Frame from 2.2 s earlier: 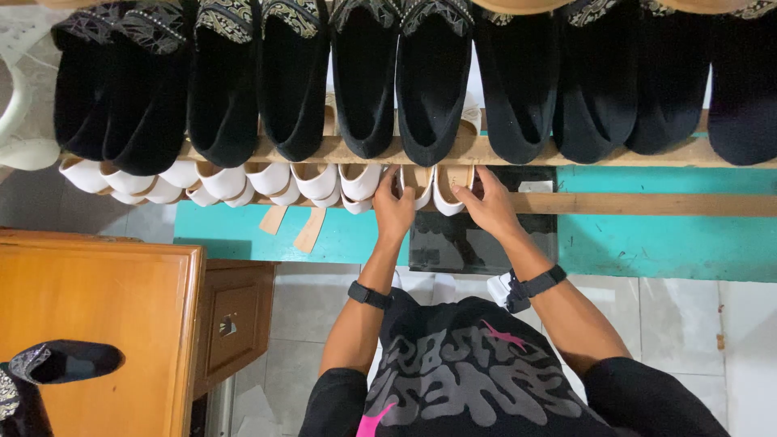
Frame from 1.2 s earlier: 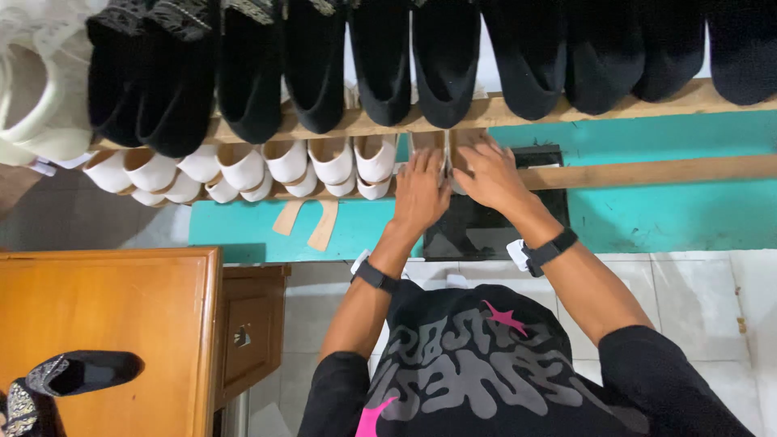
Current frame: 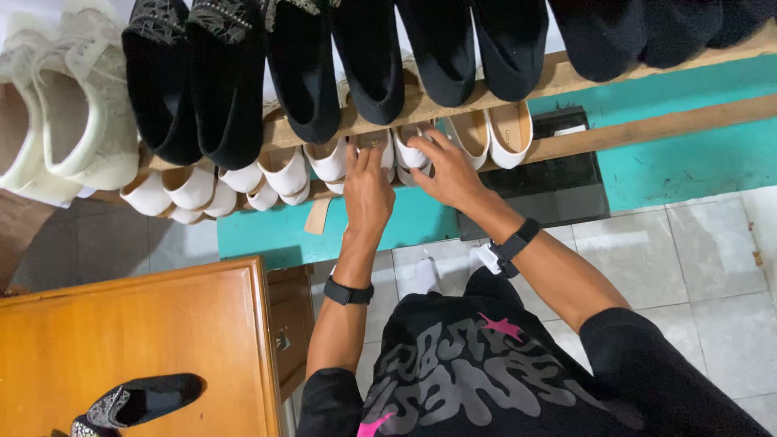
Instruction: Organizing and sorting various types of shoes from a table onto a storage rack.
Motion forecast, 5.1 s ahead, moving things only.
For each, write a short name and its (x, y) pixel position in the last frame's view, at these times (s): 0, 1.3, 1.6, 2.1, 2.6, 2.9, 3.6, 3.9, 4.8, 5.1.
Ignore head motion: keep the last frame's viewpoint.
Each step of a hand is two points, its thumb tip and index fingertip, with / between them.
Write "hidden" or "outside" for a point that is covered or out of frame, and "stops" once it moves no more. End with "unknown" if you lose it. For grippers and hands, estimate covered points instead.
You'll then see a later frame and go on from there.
white flat with tan insole: (469, 134) (442, 154) (445, 155) (448, 156) (386, 173) (386, 173) hidden hidden hidden hidden
white flat with tan insole: (510, 131) (476, 161) (484, 149) (485, 147) (416, 181) (416, 181) hidden hidden hidden hidden
left hand: (379, 170)/(382, 142) (448, 182)/(460, 153) (453, 180)/(450, 154) (458, 184)/(453, 159) (364, 261)/(342, 222) outside outside outside outside outside
right hand: (414, 170)/(411, 143) (466, 132)/(476, 121) (480, 141)/(488, 114) (478, 179)/(479, 138) (436, 197)/(457, 152) (388, 237)/(387, 213) outside outside outside outside

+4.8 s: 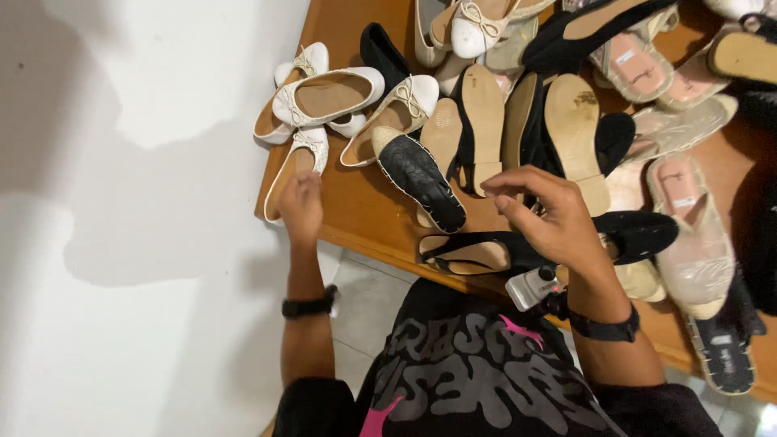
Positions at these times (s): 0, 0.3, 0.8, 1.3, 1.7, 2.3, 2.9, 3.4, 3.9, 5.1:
white quilted ballet flat with bow: (295, 168) (305, 181) (320, 200) (427, 111) (570, 142) (684, 237) outside outside outside outside
white quilted ballet flat with bow: (328, 97) (328, 97) (328, 97) (328, 97) (315, 103) (296, 126) (690, 244) outside outside outside
left hand: (316, 178)/(316, 177) (286, 149)/(278, 139) (299, 197)/(292, 191) (337, 137)/(331, 120) (314, 114)/(319, 128) (299, 142)/(299, 140) (714, 262)/(706, 249) outside outside outside
right hand: (501, 197)/(493, 184) (465, 172)/(463, 159) (435, 161)/(433, 151) (415, 179)/(424, 136) (553, 210)/(566, 174) (717, 316)/(725, 293) outside outside outside outside

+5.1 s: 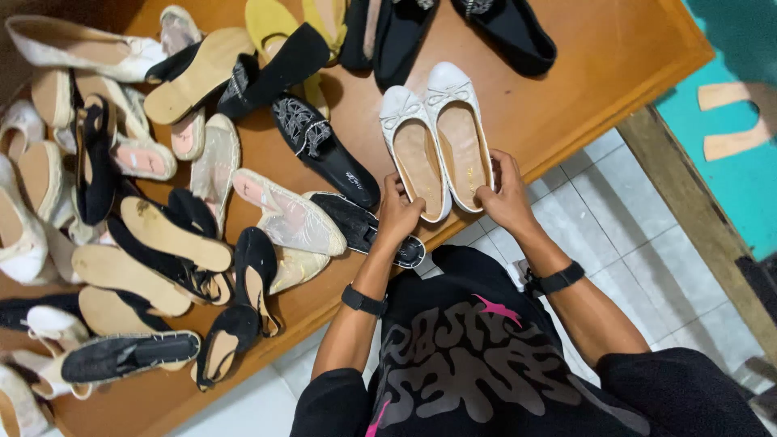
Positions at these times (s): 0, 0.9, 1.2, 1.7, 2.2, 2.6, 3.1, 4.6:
white quilted ballet flat with bow: (459, 137) (768, 338) outside outside outside outside outside outside
white quilted ballet flat with bow: (414, 153) (769, 340) outside outside outside outside outside outside
left hand: (422, 200)/(403, 174) (688, 392)/(697, 319) outside outside outside outside outside outside
right hand: (483, 189)/(489, 153) (730, 411)/outside outside outside outside outside outside outside

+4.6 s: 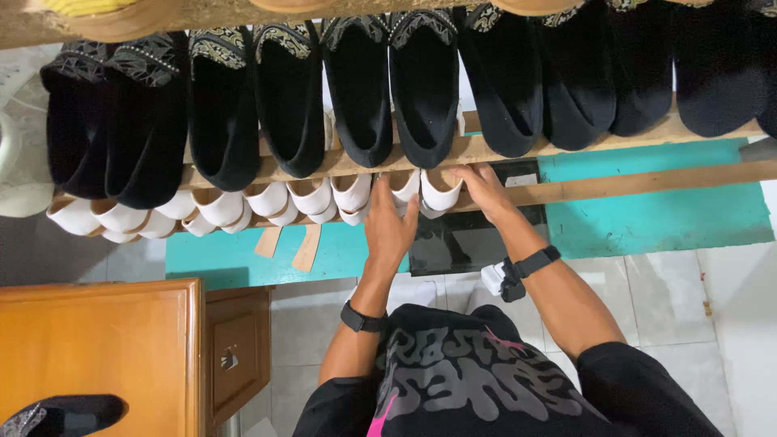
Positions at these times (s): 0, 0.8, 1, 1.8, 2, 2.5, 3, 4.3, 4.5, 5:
white quilted ballet flat with bow: (441, 186) (398, 201) (398, 201) hidden hidden hidden hidden hidden hidden hidden
white quilted ballet flat with bow: (403, 186) (360, 197) (360, 197) hidden hidden hidden hidden hidden hidden hidden
left hand: (415, 197)/(385, 173) (366, 247)/(330, 213) (301, 288)/(278, 266) outside outside outside outside outside outside unknown
right hand: (455, 168)/(451, 161) (418, 207)/(429, 178) (393, 237)/(393, 218) outside outside outside outside unknown

